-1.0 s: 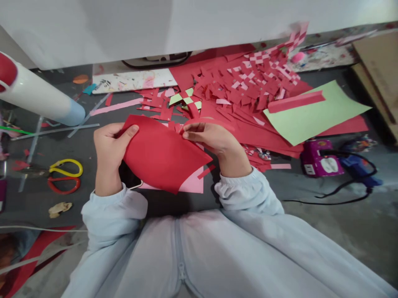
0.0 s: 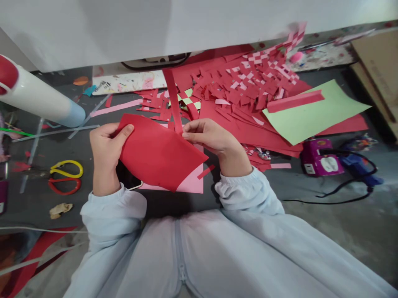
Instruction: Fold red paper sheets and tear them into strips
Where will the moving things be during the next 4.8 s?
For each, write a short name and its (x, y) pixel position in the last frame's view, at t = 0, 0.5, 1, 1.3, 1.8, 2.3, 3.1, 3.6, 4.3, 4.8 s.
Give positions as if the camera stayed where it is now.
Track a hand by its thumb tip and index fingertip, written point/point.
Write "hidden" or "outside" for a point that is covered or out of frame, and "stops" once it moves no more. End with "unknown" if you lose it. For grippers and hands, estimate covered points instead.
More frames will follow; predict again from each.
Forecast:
red paper sheet: (159, 153) (159, 152) (157, 152) (155, 149) (157, 139) (169, 123) (160, 117) (161, 118) (164, 121) (155, 117)
left hand: (132, 126)/(129, 124) (130, 125)/(126, 123) (129, 125)/(125, 123) (128, 125)/(125, 123) (120, 119)/(118, 116) (151, 127)/(152, 136) (170, 137)/(161, 141) (169, 140)/(163, 142) (160, 129)/(157, 133) (168, 137)/(164, 130)
right hand: (180, 138)/(182, 138) (179, 131)/(182, 133) (181, 136)/(183, 134) (180, 132)/(183, 131) (181, 128)/(185, 129) (190, 112)/(192, 116) (165, 135)/(168, 136) (165, 137)/(169, 137) (175, 127)/(173, 129) (163, 137)/(168, 139)

